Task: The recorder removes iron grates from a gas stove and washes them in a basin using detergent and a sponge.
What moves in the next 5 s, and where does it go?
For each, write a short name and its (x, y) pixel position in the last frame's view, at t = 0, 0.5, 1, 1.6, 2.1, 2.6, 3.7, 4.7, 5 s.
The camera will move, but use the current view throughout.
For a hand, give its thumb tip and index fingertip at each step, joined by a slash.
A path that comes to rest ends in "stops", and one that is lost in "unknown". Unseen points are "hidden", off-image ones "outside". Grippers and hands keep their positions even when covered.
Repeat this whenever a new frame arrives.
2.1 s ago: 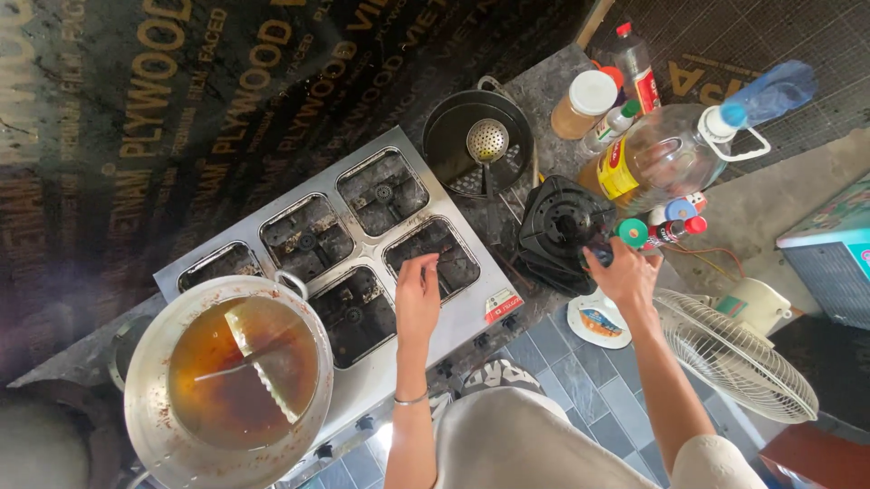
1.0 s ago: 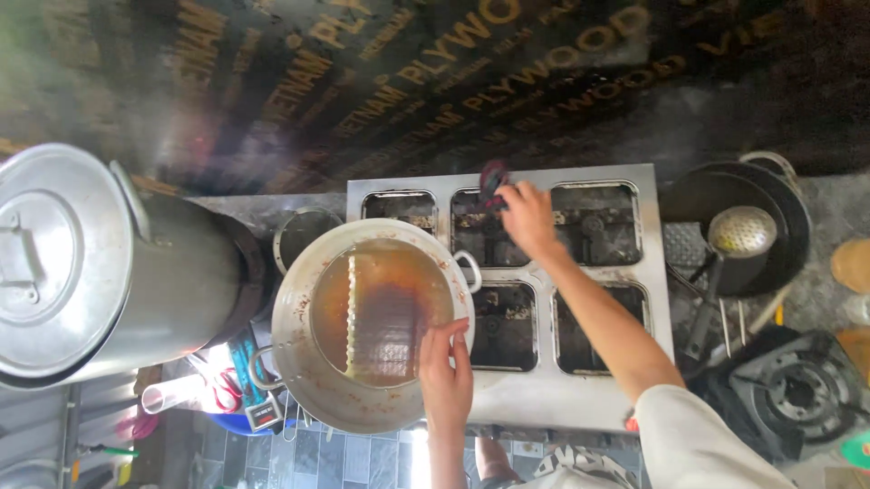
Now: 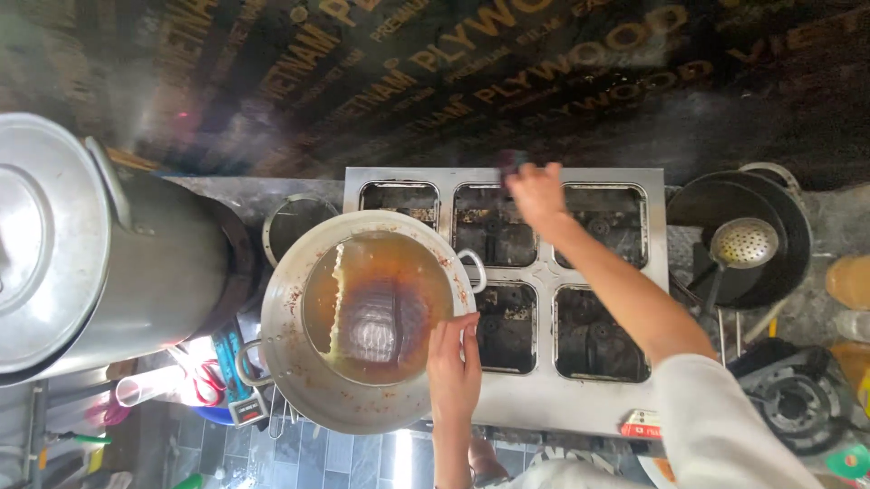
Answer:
dark patterned cloth: (511, 171) (577, 248) (578, 289) (664, 456) outside stops
black iron stove grate: (794, 405) (794, 405) (794, 405) (794, 405) (794, 405) (794, 405) (691, 455) outside outside
left hand: (467, 330)/(474, 315) (490, 324)/(497, 310) (498, 339)/(505, 328) (522, 375)/(529, 363) (571, 425)/(576, 411) (591, 424)/(590, 412) (606, 378)/(595, 384) (604, 420)/(585, 417) (578, 440)/(564, 445)
right hand: (518, 187)/(512, 182) (543, 267)/(556, 247) (529, 274)/(536, 262) (579, 360)/(590, 348) (644, 423)/(650, 416) (704, 467)/(696, 459) (673, 464)/(647, 455) (676, 477)/(651, 465) (676, 473)/(652, 466)

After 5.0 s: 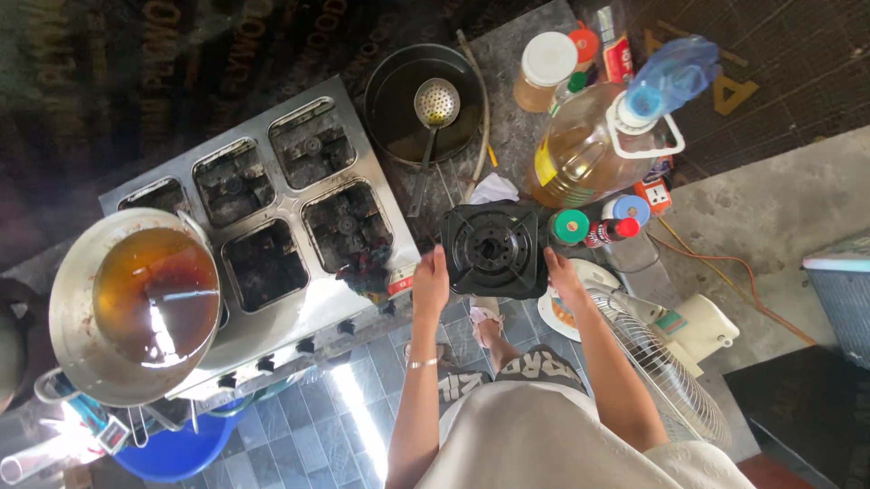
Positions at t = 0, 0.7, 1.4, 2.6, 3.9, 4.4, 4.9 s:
black iron stove grate: (491, 247) (499, 279) (517, 257) (537, 266) outside outside (137, 361)
left hand: (438, 247)/(440, 260) (455, 290)/(484, 288) (471, 262)/(497, 267) (489, 277)/(502, 265) outside outside/(121, 459) (193, 352)/(206, 341)
right hand: (548, 248)/(536, 254) (557, 267)/(546, 271) (574, 268)/(562, 263) (625, 273)/(620, 253) (119, 466)/(127, 456) (96, 436)/(97, 425) (203, 314)/(201, 312)

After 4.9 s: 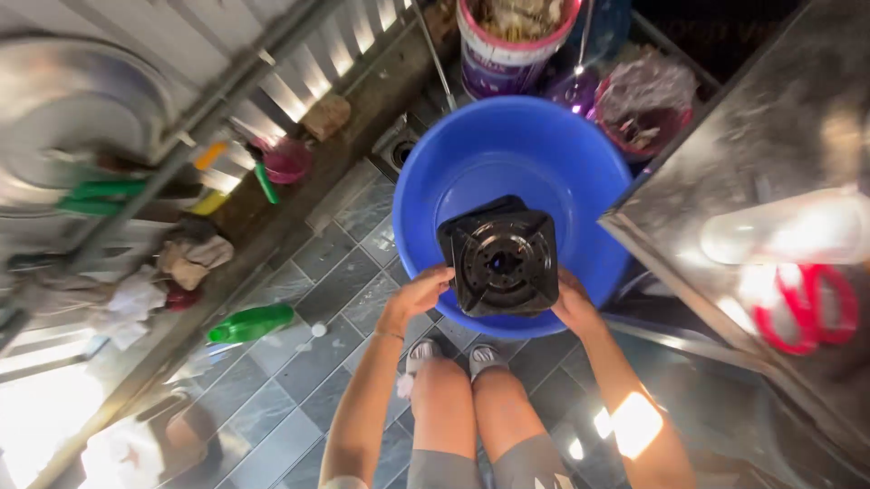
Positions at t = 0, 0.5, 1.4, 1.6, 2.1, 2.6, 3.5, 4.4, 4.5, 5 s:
black iron stove grate: (504, 262) (524, 241) (359, 266) stops
large blue plastic basin: (514, 215) (514, 215) (514, 215) (526, 236) (442, 259) (380, 292) stops
orange tap handle: (211, 153) (211, 153) (211, 153) (211, 153) (211, 153) (211, 153) (211, 153) (211, 153) (278, 165) (264, 174)
left hand: (453, 273)/(458, 271) (484, 250)/(490, 253) (434, 219)/(427, 187) (424, 225)/(402, 185) (338, 256)/(305, 226) (342, 223)/(332, 221) (314, 214)/(320, 213) (330, 215)/(334, 213) (337, 215)/(333, 210) (326, 215)/(330, 211)
right hand: (550, 274)/(539, 263) (546, 257)/(540, 254) (607, 248)/(627, 229) (632, 249)/(685, 245) (541, 240)/(589, 226) (308, 234)/(282, 199) (316, 212)/(315, 212) (322, 154)/(315, 163) (311, 142)/(298, 144) (267, 159)/(265, 139)

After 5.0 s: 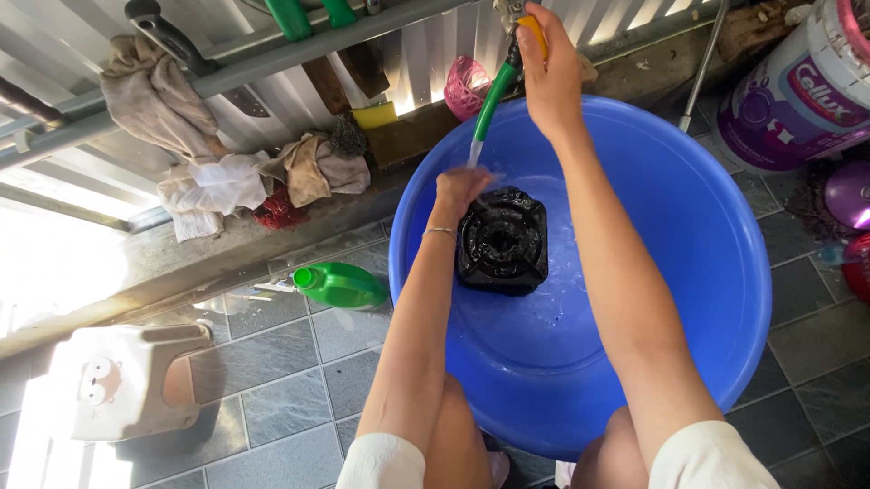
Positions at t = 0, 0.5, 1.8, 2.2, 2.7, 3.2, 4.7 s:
black iron stove grate: (502, 239) (502, 239) (520, 235) (603, 274) (586, 286) (627, 292) (627, 292)
black iron stove grate: hidden hidden hidden (484, 241) (484, 241) (499, 231) (632, 245)
left hand: (476, 170)/(481, 168) (467, 165)/(467, 159) (475, 219)/(472, 233) (573, 277)/(564, 297) (566, 327)/(563, 321) (463, 230)/(453, 230) (498, 233)/(489, 236)
right hand: (522, 30)/(528, 6) (535, 74)/(545, 50) (556, 175)/(552, 214) (620, 208)/(619, 244) (589, 229)/(601, 246) (528, 203)/(533, 220) (563, 199)/(563, 199)

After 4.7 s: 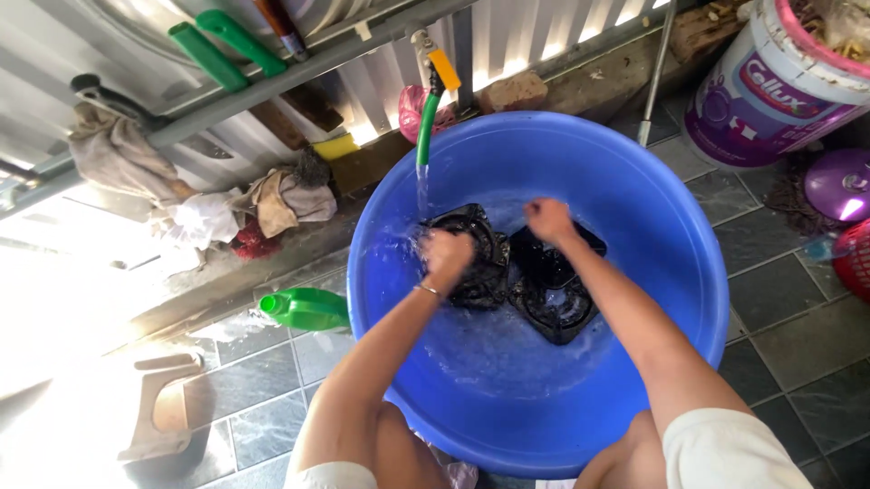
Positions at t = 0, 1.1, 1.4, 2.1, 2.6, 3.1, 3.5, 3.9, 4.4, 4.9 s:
black iron stove grate: (466, 253) (540, 219) (532, 214) stops
black iron stove grate: hidden (470, 265) (465, 256) (468, 262) (517, 353) (508, 345) stops
left hand: (466, 242)/(459, 246) (500, 201)/(499, 208) (441, 233)/(431, 234) (443, 261)/(434, 272) (486, 325)/(468, 328) (431, 262)/(419, 255) (443, 206)/(445, 217) (415, 178)/(427, 189) (444, 181)/(443, 185) (443, 192)/(441, 200)
right hand: (525, 206)/(528, 206) (588, 189)/(592, 203) (540, 208)/(544, 216) (497, 258)/(504, 275) (549, 325)/(561, 338) (501, 278)/(507, 285) (482, 210)/(476, 209) (428, 179)/(427, 176) (464, 194)/(467, 194) (454, 191)/(456, 186)

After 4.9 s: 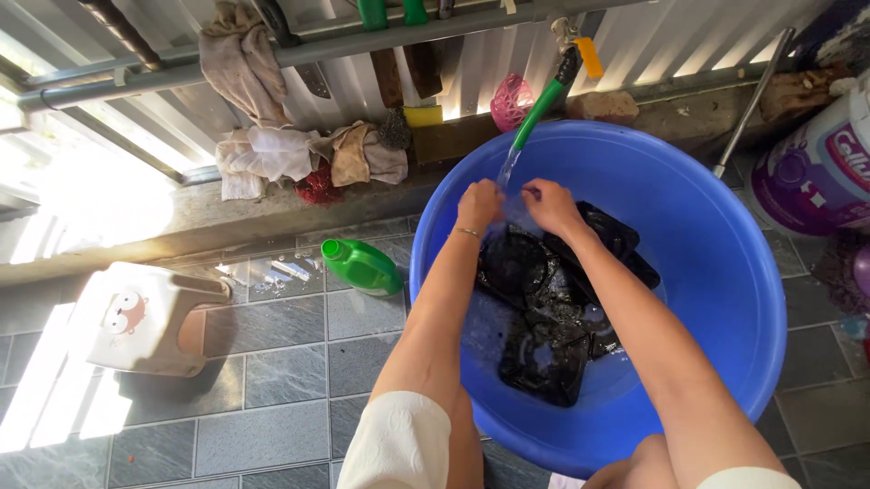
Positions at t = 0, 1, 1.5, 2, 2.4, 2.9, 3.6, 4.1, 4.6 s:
green detergent bottle: (363, 266) (339, 253) (529, 191) (722, 260) (695, 255) (711, 215) outside (768, 399) (793, 380)
left hand: (504, 192)/(499, 199) (260, 201)/(234, 183) (354, 197)/(348, 201) (392, 203)/(383, 194) (388, 206)/(378, 195) (391, 213)/(379, 197) (400, 204)/(392, 200) (407, 205)/(400, 193) (410, 200)/(403, 195)
right hand: (523, 193)/(524, 188) (326, 234)/(348, 237) (512, 199)/(547, 176) (649, 259)/(686, 238) (609, 261)/(642, 237) (629, 181)/(667, 150) (767, 279)/(808, 252) (674, 383)/(723, 360) (733, 328)/(785, 325)

